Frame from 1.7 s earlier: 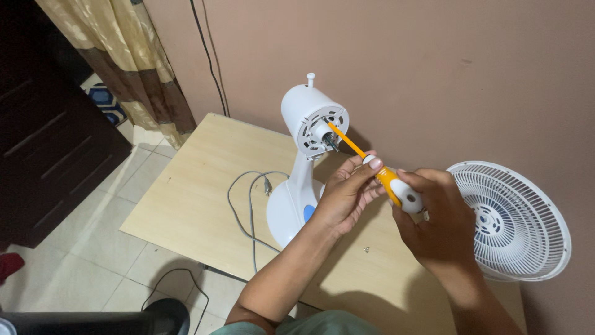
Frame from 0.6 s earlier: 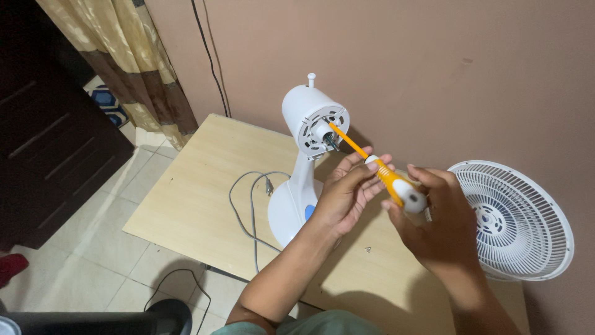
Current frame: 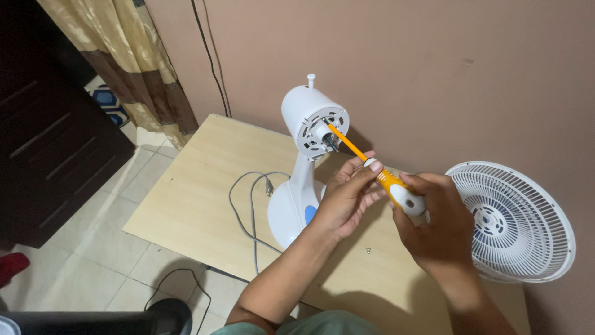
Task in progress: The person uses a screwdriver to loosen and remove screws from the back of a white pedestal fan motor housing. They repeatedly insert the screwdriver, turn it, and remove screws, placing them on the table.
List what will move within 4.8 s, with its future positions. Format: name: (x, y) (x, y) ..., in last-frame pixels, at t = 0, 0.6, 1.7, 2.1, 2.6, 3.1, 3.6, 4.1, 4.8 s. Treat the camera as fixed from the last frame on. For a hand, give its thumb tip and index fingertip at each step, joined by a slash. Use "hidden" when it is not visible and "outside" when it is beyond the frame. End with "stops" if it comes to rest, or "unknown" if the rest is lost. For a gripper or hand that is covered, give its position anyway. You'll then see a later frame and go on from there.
orange and white screwdriver: (377, 167) (377, 168) (376, 171) (376, 172) (376, 179) (412, 223) (447, 242) (432, 275) (410, 170)
small metal screw: (325, 121) (325, 121) (327, 124) (329, 124) (327, 128) (337, 169) (364, 228) (380, 264) hidden
left hand: (373, 166)/(374, 153) (367, 177)/(341, 152) (341, 150)/(328, 125) (339, 149)/(328, 127) (336, 150)/(326, 130) (330, 168)/(330, 168) (358, 248)/(358, 248) (376, 262)/(374, 265) (284, 165)/(263, 154)
right hand: (396, 204)/(407, 179) (390, 199)/(404, 173) (394, 198)/(393, 184) (395, 201)/(394, 186) (396, 209)/(390, 196) (437, 248)/(445, 235) (472, 270)/(467, 260) (452, 292)/(443, 288) (392, 181)/(390, 182)

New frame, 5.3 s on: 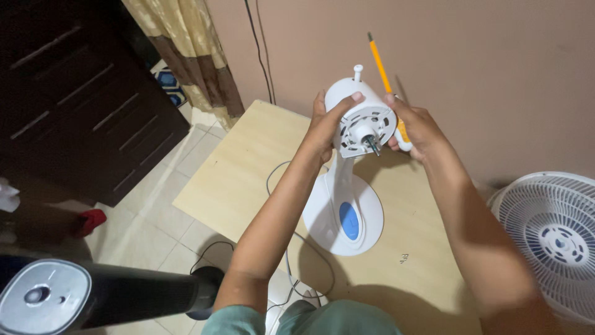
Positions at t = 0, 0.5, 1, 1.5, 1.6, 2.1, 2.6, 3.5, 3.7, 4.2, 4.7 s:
orange and white screwdriver: (390, 97) (394, 101) (399, 109) hidden hidden hidden (403, 133) (408, 112) (410, 115) (456, 153) (468, 226)
white fan body with motor housing: (348, 155) (352, 155) (357, 160) (354, 159) (354, 160) (352, 161) (362, 162) stops
left hand: (356, 97)/(326, 91) (365, 108)/(330, 86) (377, 131)/(334, 89) (380, 135)/(333, 89) (381, 130)/(334, 91) (375, 119)/(339, 89) (377, 112)/(354, 94) (369, 109)/(346, 96) (369, 117)/(329, 100) (322, 178)/(305, 168) (396, 263)/(394, 248)
right hand: (391, 96)/(383, 113) (395, 108)/(384, 117) (399, 127)/(387, 125) (363, 151)/(360, 142) (357, 151)/(352, 147) (349, 176)/(349, 159) (391, 155)/(387, 144) (401, 127)/(390, 111) (402, 128)/(392, 112) (456, 162)/(435, 149) (474, 233)/(448, 223)

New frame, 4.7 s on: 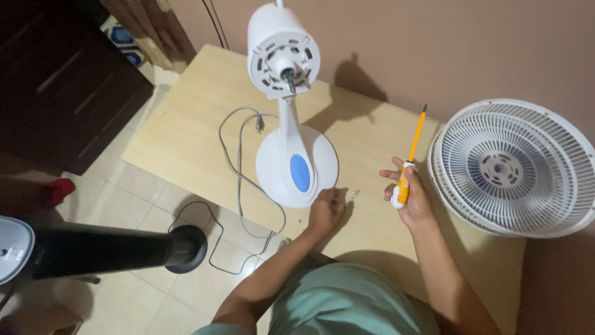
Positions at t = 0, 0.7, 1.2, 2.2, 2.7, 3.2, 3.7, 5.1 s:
orange and white screwdriver: (410, 162) (398, 200) (367, 217) (372, 222) (357, 204) (362, 179) (362, 157) (336, 122)
small metal screw: hidden (345, 189) (331, 168) (330, 180) (321, 145) (331, 104) (320, 80) (289, 64)
left hand: (343, 204)/(341, 190) (347, 187)/(349, 189) (319, 169)/(327, 170) (323, 178)/(328, 178) (318, 152)/(323, 150) (303, 119)/(243, 82) (304, 91)/(242, 52) (298, 86)/(239, 51)
right hand: (412, 168)/(394, 161) (399, 204)/(383, 198) (369, 227)/(356, 219) (373, 237)/(369, 223) (365, 224)/(362, 212) (367, 198)/(364, 184) (366, 179)/(372, 159) (339, 141)/(349, 123)

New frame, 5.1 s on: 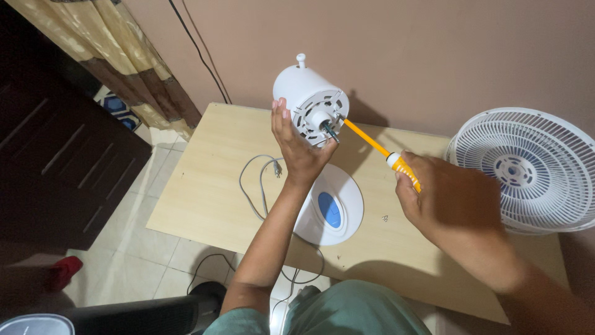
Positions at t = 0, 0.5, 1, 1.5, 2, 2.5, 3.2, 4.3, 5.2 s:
orange and white screwdriver: (391, 158) (388, 156) (386, 154) (371, 147) (377, 152) (377, 150) (381, 147) (389, 143) (388, 146)
right hand: (400, 175)/(402, 157) (397, 173)/(400, 154) (395, 173)/(398, 153) (386, 172)/(383, 157) (385, 188)/(390, 164) (395, 195)/(396, 158) (400, 193)/(403, 157) (416, 184)/(430, 146) (407, 183)/(428, 153)

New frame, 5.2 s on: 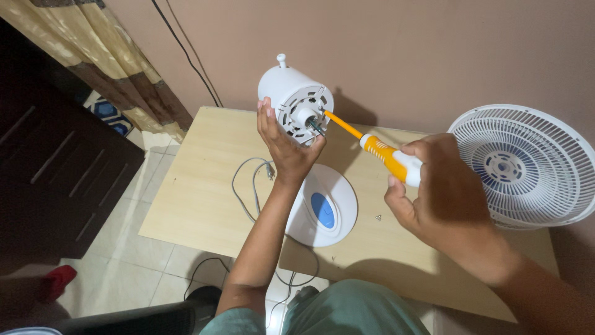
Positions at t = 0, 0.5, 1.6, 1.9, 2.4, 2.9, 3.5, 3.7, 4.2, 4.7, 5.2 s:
right hand: (392, 180)/(410, 150) (401, 184)/(418, 137) (400, 179)/(431, 142) (398, 173)/(431, 157) (381, 184)/(395, 152) (390, 171)/(415, 148) (393, 168)/(407, 144) (395, 187)/(409, 149) (398, 159)/(393, 163) (395, 185)/(412, 150) (394, 189)/(416, 148)

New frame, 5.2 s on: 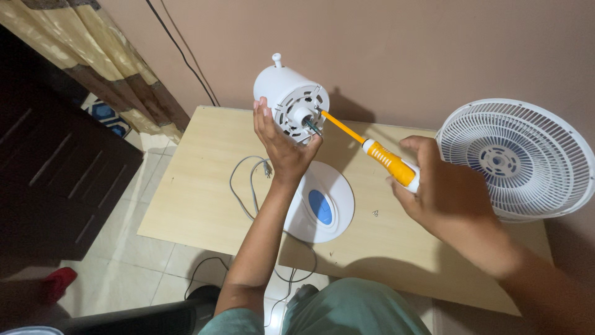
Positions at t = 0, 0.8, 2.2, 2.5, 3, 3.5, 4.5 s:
left hand: (313, 130)/(267, 109) (317, 133)/(255, 119) (359, 149)/(371, 140) (351, 157)/(360, 151) (321, 138)/(271, 103) (315, 137)/(282, 95) (313, 136)/(279, 93)
right hand: (390, 187)/(411, 146) (385, 164)/(405, 151) (383, 185)/(397, 143) (393, 175)/(384, 155) (392, 175)/(384, 154) (394, 174)/(386, 154) (390, 177)/(397, 156)

